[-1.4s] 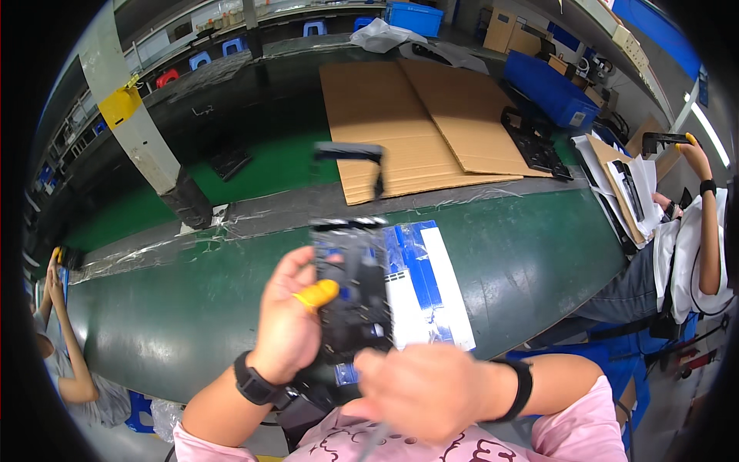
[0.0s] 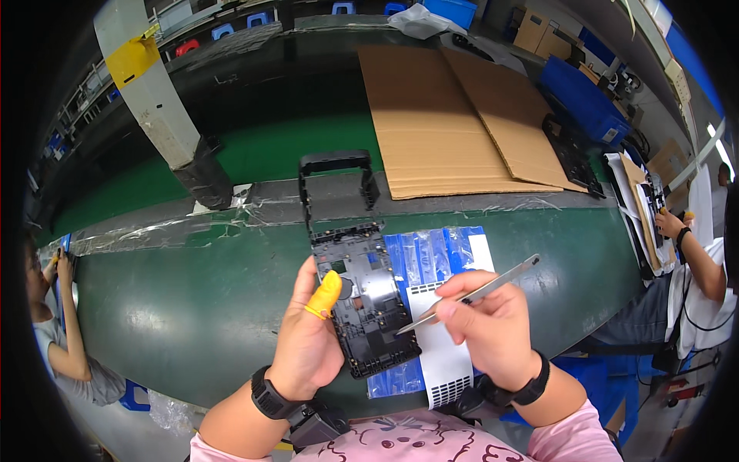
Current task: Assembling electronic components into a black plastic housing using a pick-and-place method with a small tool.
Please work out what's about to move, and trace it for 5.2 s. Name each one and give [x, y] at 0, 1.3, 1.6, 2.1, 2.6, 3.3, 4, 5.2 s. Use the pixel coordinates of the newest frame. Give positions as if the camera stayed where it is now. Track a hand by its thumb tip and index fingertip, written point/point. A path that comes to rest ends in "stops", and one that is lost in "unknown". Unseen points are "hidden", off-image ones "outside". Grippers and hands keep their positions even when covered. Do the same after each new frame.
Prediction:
metal tweezers: [471, 296] [516, 274] [545, 257] [508, 265] [477, 267] [484, 285] [440, 289] [454, 278]
black plastic housing: [356, 271] [403, 255] [355, 254] [313, 226] [325, 260] [353, 269] [377, 275] [377, 275]
left hand: [333, 274]/[337, 248] [408, 315]/[386, 236] [360, 273]/[347, 236] [289, 213]/[302, 199] [296, 256]/[315, 239] [329, 268]/[337, 243] [346, 281]/[357, 255] [353, 283]/[353, 253]
right hand: [443, 307]/[438, 287] [514, 278]/[495, 256] [530, 273]/[530, 249] [479, 269]/[474, 267] [450, 274]/[450, 262] [461, 294]/[462, 272] [416, 293]/[415, 271] [428, 279]/[428, 255]

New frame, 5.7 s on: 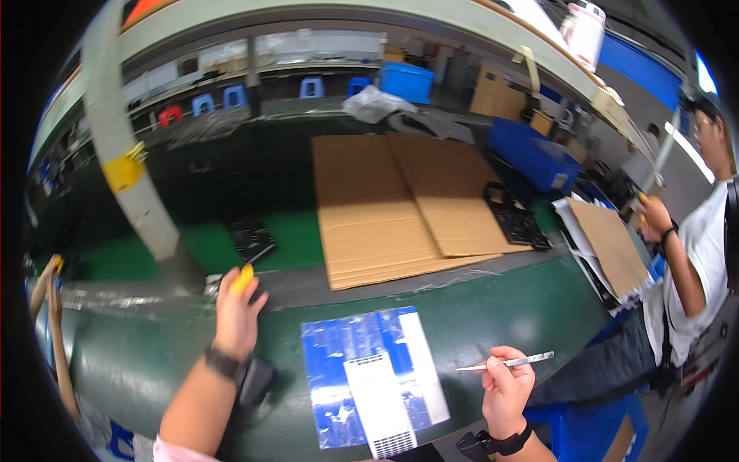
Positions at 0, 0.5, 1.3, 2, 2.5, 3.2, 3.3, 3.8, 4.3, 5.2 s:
metal tweezers: [508, 363] [515, 238] [478, 275] [405, 337] [406, 337] [365, 363] [348, 366] [335, 369] [339, 368] [409, 336]
black plastic housing: [509, 215] [508, 211] [282, 358] [275, 338] [274, 337] [285, 341] [289, 341] [282, 340] [284, 339] [267, 331]
left hand: [240, 279]/[239, 268] [251, 329]/[234, 309] [275, 346]/[278, 328] [250, 336]/[252, 316] [252, 338]/[251, 315] [260, 343]/[265, 318] [263, 344]/[267, 317] [258, 346]/[261, 317] [259, 344]/[262, 318] [278, 375]/[247, 312]
right hand: [493, 361]/[497, 350] [525, 242]/[520, 238] [315, 433]/[308, 418] [383, 338]/[385, 335] [382, 339]/[383, 334] [347, 365]/[348, 351] [329, 371]/[331, 352] [316, 372]/[320, 354] [319, 372]/[322, 355] [388, 333]/[389, 326]

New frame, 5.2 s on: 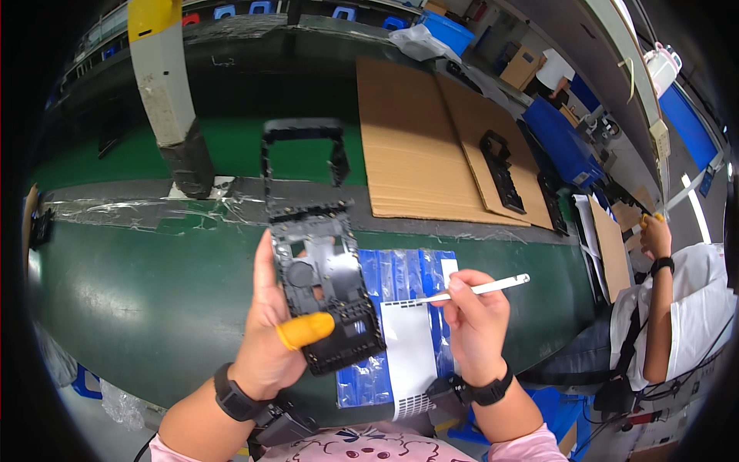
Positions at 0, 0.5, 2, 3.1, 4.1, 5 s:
metal tweezers: [476, 289] [455, 287] [409, 301] [537, 322] [416, 340] [449, 284]
black plastic housing: [318, 254] [317, 255] [286, 282] [149, 140] stops
black plastic housing: [502, 173] [502, 173] [502, 173] [502, 173] [433, 217] [308, 251]
left hand: [335, 320]/[288, 224] [273, 259]/[283, 223] [308, 277]/[316, 244] [260, 223]/[255, 201] [369, 265]/[366, 246] [284, 243]/[295, 227]
right hand: [454, 281]/[453, 273] [431, 284]/[431, 277] [380, 295]/[383, 276] [534, 312]/[530, 305] [445, 315]/[434, 293] [423, 284]/[426, 283]

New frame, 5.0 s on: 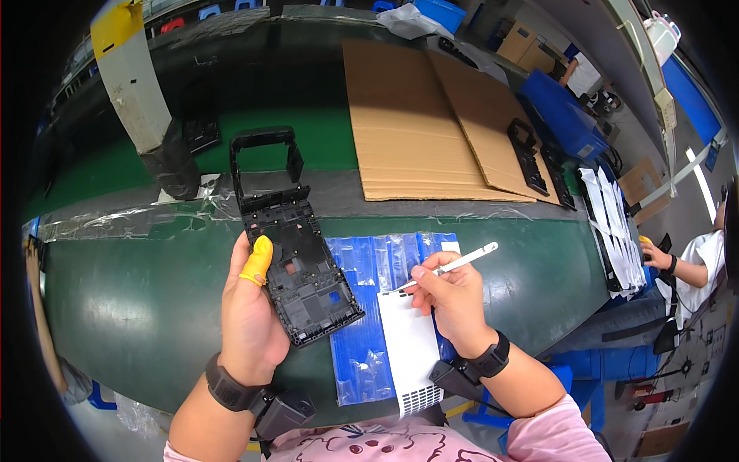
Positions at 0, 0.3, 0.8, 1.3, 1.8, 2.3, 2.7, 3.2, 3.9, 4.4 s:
metal tweezers: [446, 268] [440, 269] [451, 296] [413, 300] [412, 298] [466, 269] [461, 274] [458, 290] [411, 286] [409, 283]
black plastic housing: [289, 245] [289, 244] [309, 259] [313, 263] [311, 262] [314, 248] [307, 251] [314, 267] [307, 271] [304, 269]
left hand: [261, 240]/[272, 222] [264, 243]/[272, 224] [297, 258]/[299, 229] [311, 269]/[310, 234] [310, 270]/[310, 236] [341, 315]/[303, 220] [299, 262]/[292, 224] [305, 262]/[313, 234] [314, 272]/[321, 241] [309, 271]/[317, 237]
right hand: [417, 269]/[421, 269] [412, 271]/[417, 266] [424, 303]/[426, 281] [375, 304]/[379, 276] [371, 304]/[376, 275] [437, 267]/[442, 250] [432, 272]/[436, 260] [429, 291]/[431, 269] [372, 285]/[381, 259] [372, 285]/[376, 257]

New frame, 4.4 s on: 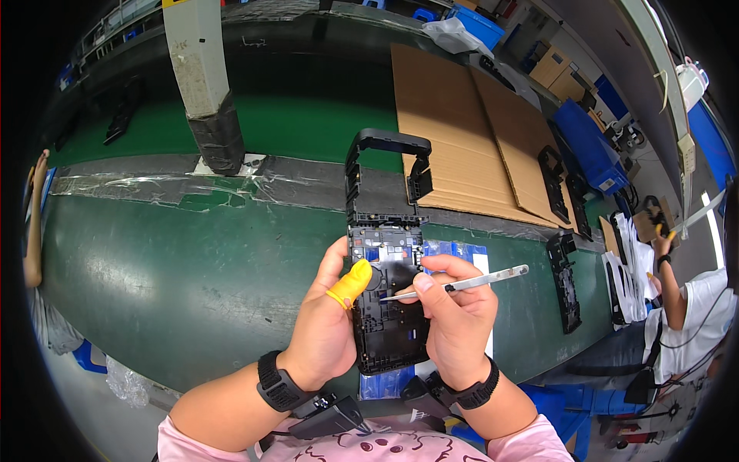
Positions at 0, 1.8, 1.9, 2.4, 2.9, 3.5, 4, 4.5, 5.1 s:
metal tweezers: [456, 285] [467, 427] [506, 406] [496, 288] [503, 289] [489, 323] [468, 331] [478, 332] [496, 288]
black plastic housing: [388, 258] [353, 125] stops
black plastic housing: [563, 281] [498, 307] [430, 271] [390, 261] [409, 266] [420, 279] [426, 278] [433, 277] [405, 263]
left hand: [364, 263]/[372, 231] [460, 301]/[452, 274] [409, 272]/[403, 245] [354, 257]/[357, 235] [359, 265]/[361, 240] [380, 273]/[391, 255] unknown
right hand: [422, 283]/[428, 258] [481, 387]/[486, 369] [484, 357]/[491, 335] [480, 285]/[471, 283] [484, 286]/[479, 281] [472, 329]/[464, 312] [443, 333]/[439, 314] [450, 335]/[446, 315] [476, 285]/[474, 277]

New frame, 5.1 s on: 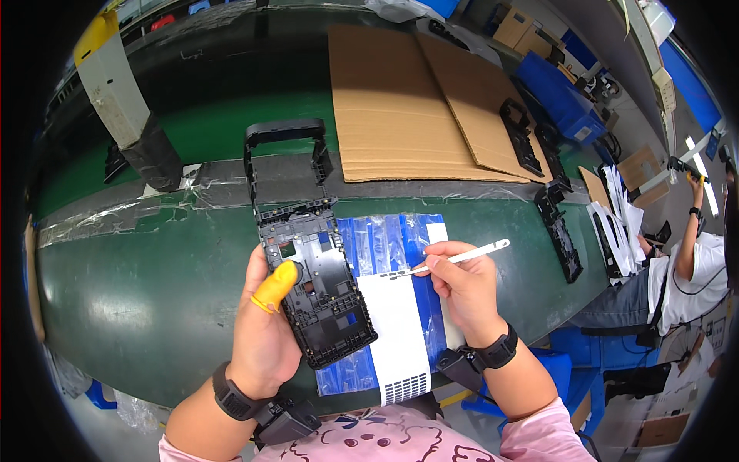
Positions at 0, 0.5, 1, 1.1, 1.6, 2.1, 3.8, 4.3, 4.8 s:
metal tweezers: [455, 259] [457, 296] [423, 309] [421, 309] [417, 304] [519, 293] [440, 249] [444, 253] [452, 270]
black plastic housing: [307, 251] [334, 267] [347, 275] [346, 276] [340, 271] [311, 187] hidden hidden hidden
black plastic housing: [559, 232] [559, 232] [559, 232] [559, 232] [559, 232] [559, 232] [298, 229] [305, 235] [338, 244]
left hand: [294, 267]/[296, 232] [301, 264]/[320, 244] [313, 277]/[336, 250] [313, 277]/[336, 251] [304, 275]/[331, 252] [273, 170]/[291, 156] [281, 236]/[280, 208] [296, 245]/[292, 215] [322, 265]/[313, 224]
right hand: [432, 259]/[428, 250] [429, 301]/[423, 281] [397, 315]/[391, 288] [398, 314]/[391, 287] [390, 309]/[384, 282] [514, 287]/[505, 271] [427, 241]/[423, 245] [424, 246]/[419, 243] [434, 265]/[428, 251]

